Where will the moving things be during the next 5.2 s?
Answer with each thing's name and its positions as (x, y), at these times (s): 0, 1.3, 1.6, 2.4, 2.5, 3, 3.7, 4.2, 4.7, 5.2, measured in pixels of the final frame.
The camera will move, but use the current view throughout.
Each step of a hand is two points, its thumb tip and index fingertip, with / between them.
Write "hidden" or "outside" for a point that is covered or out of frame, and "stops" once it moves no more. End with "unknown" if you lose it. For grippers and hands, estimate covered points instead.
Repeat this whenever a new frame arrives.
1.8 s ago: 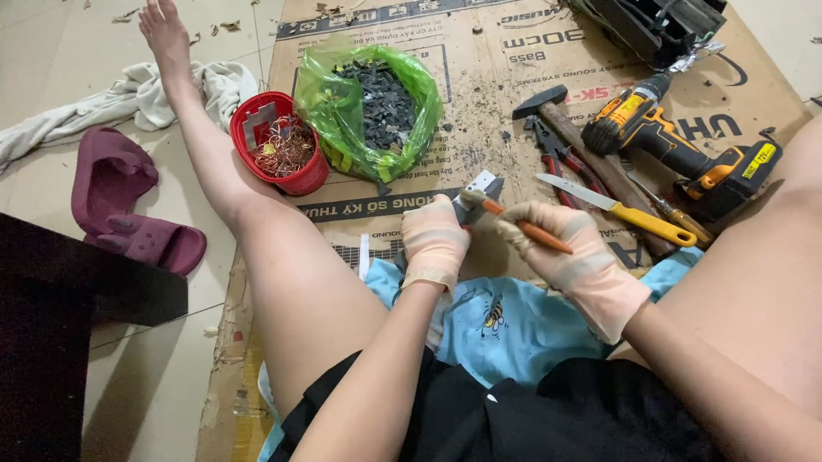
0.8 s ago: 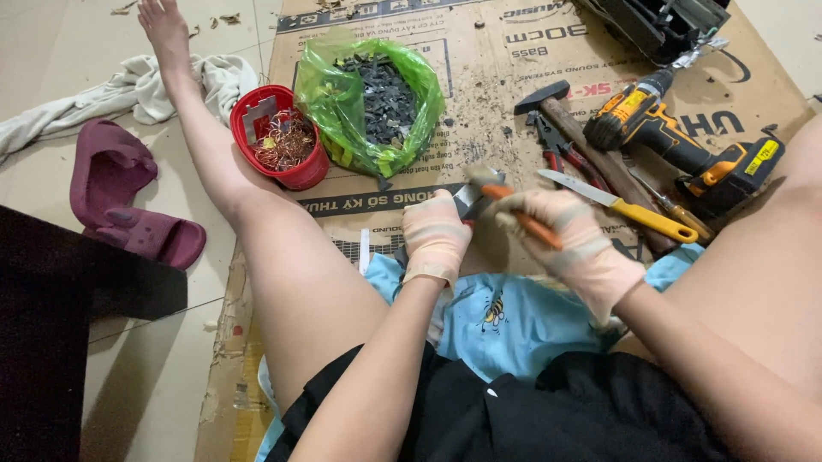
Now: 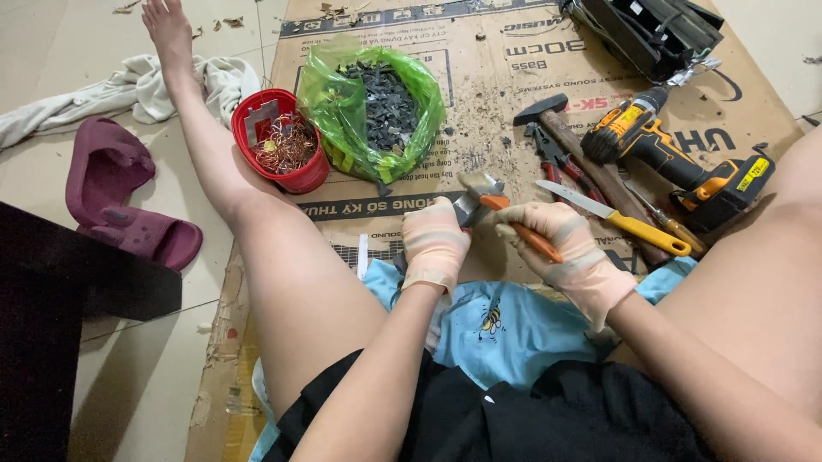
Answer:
orange-handled paintbrush: (511, 218) (558, 207) (529, 231) (534, 239) stops
yellow-handled knife: (613, 217) (613, 217) (613, 217) (606, 214) (603, 215) (569, 201) (574, 208) (583, 200) (599, 211) (584, 208)
left hand: (463, 232)/(432, 206) (465, 230)/(435, 203) (465, 231)/(437, 205) (469, 231)/(441, 214) (469, 232)/(441, 216) (470, 229)/(441, 210) (487, 169)/(461, 180) (467, 116)/(477, 146) (428, 173)/(558, 127) (421, 217)/(564, 158)
right hand: (500, 234)/(496, 224) (539, 207)/(555, 211) (517, 257)/(517, 234) (586, 222)/(599, 215) (588, 216)/(605, 206) (581, 181)/(575, 178) (563, 194)/(558, 195) (564, 184)/(554, 190) (563, 179)/(563, 201) (564, 205)/(558, 200)

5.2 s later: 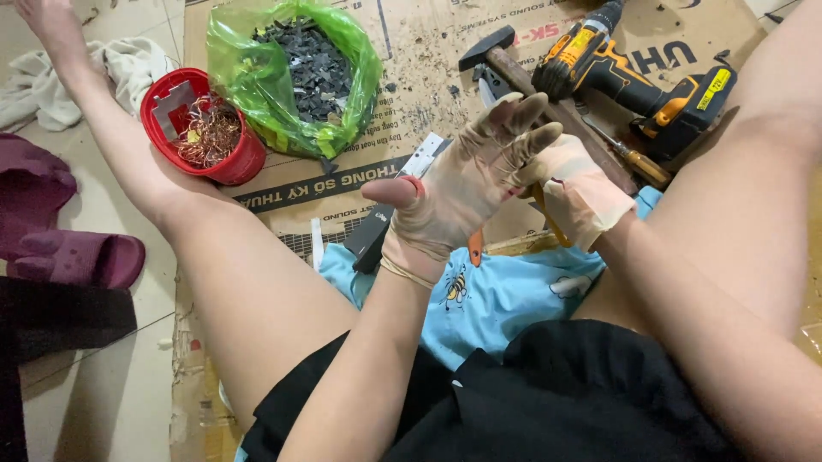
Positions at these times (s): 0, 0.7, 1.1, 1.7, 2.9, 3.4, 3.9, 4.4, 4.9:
yellow-handled knife: (524, 167) (527, 166) (523, 165) (521, 167) (530, 161) (532, 158) (530, 165) (540, 159) (541, 156)
left hand: (360, 197)/(510, 106) (386, 201)/(532, 117) (564, 231)/(546, 134) (546, 200)/(526, 166) (479, 207)/(395, 138) (503, 186)/(431, 114) (460, 202)/(382, 135) (504, 180)/(419, 114) (494, 161)/(428, 94)
right hand: (528, 156)/(521, 151) (526, 150)/(518, 147) (520, 148)/(512, 148) (516, 143)/(521, 143) (523, 146)/(517, 155) (521, 148)/(516, 161) (524, 148)/(517, 162) stops

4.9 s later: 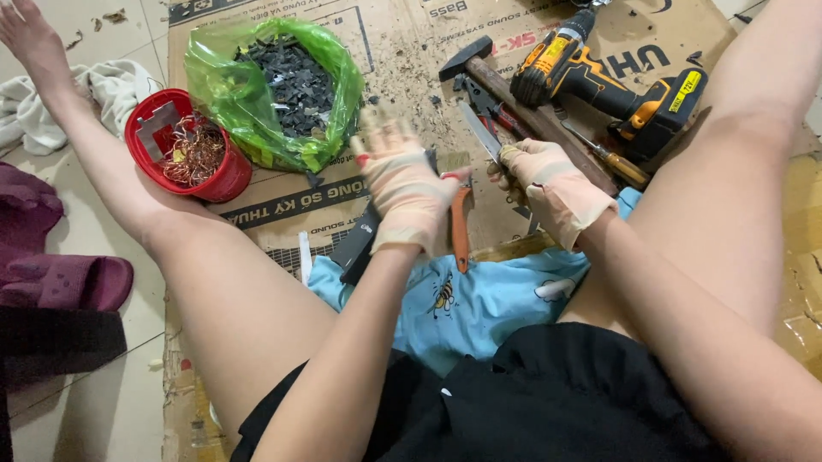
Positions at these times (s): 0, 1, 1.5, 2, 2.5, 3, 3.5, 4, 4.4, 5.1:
yellow-handled knife: (506, 168) (510, 164) (478, 200) (506, 178) (468, 202) (459, 206) (456, 206) (452, 212) (458, 222) (446, 214)
long dark gray plastic part with white label: (374, 221) (374, 221) (393, 207) (394, 223) (388, 232) stops
left hand: (470, 171)/(402, 108) (434, 180)/(368, 132) (413, 218)/(383, 206) (408, 237)/(386, 223) (411, 243)/(389, 222) stops
right hand: (503, 154)/(496, 162) (497, 154)/(505, 159) (460, 189)/(472, 205) (489, 173)/(494, 187) (452, 194)/(467, 203) (448, 207)/(456, 213) (446, 201)/(456, 211) (445, 206)/(454, 221) (452, 219)/(466, 233) (436, 208)/(447, 224)

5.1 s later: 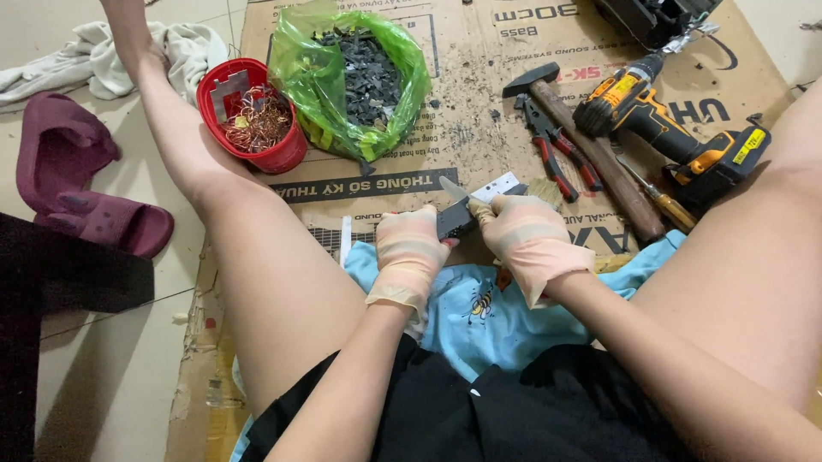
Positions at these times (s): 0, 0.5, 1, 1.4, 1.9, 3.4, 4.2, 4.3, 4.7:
yellow-handled knife: (493, 218) (502, 232) (512, 242) (499, 235) (493, 233) (492, 238) (479, 230) stops
right hand: (486, 210)/(491, 228) (495, 227)/(504, 238) (501, 236)/(513, 249) (487, 232)/(496, 238) (478, 223)/(490, 236) (473, 231)/(490, 243) (465, 217)/(481, 230) stops

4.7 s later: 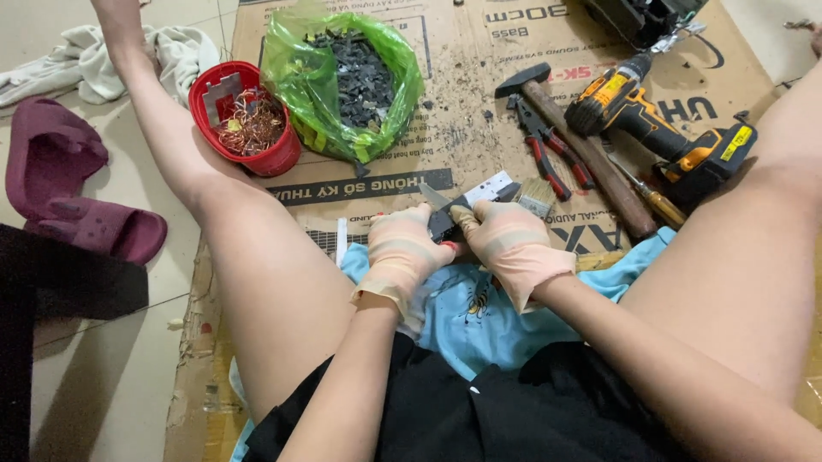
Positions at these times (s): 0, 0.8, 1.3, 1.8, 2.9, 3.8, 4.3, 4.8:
yellow-handled knife: (477, 230) (473, 234) (477, 227) (478, 227) (490, 225) (504, 216) (514, 227) (509, 229)
left hand: (444, 247)/(427, 220) (438, 195)/(413, 180) (474, 195)/(456, 194) (470, 202)/(456, 196) (393, 183)/(390, 191) (410, 158)/(405, 155) (424, 141)/(401, 137) (426, 139)/(406, 134)
right hand: (464, 214)/(474, 229) (458, 212)/(473, 230) (468, 218)/(474, 235) (468, 218)/(477, 236) (476, 213)/(489, 239) (498, 201)/(501, 221) (502, 216)/(509, 240) (498, 221)/(506, 245)

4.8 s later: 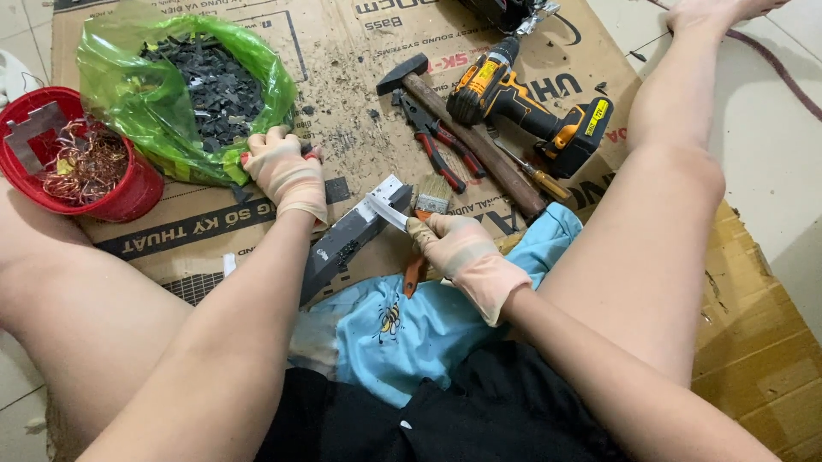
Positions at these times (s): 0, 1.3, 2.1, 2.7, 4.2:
yellow-handled knife: (421, 234) (421, 218) (425, 204) (421, 199) (432, 210)
left hand: (322, 146)/(299, 143) (348, 264)/(322, 248) (345, 249)/(329, 243) (353, 245)/(330, 240) (342, 248)/(328, 240)
right hand: (409, 227)/(421, 249) (406, 223)/(407, 227) (409, 195)/(415, 199) (396, 179)/(408, 194) (385, 199)/(401, 210)

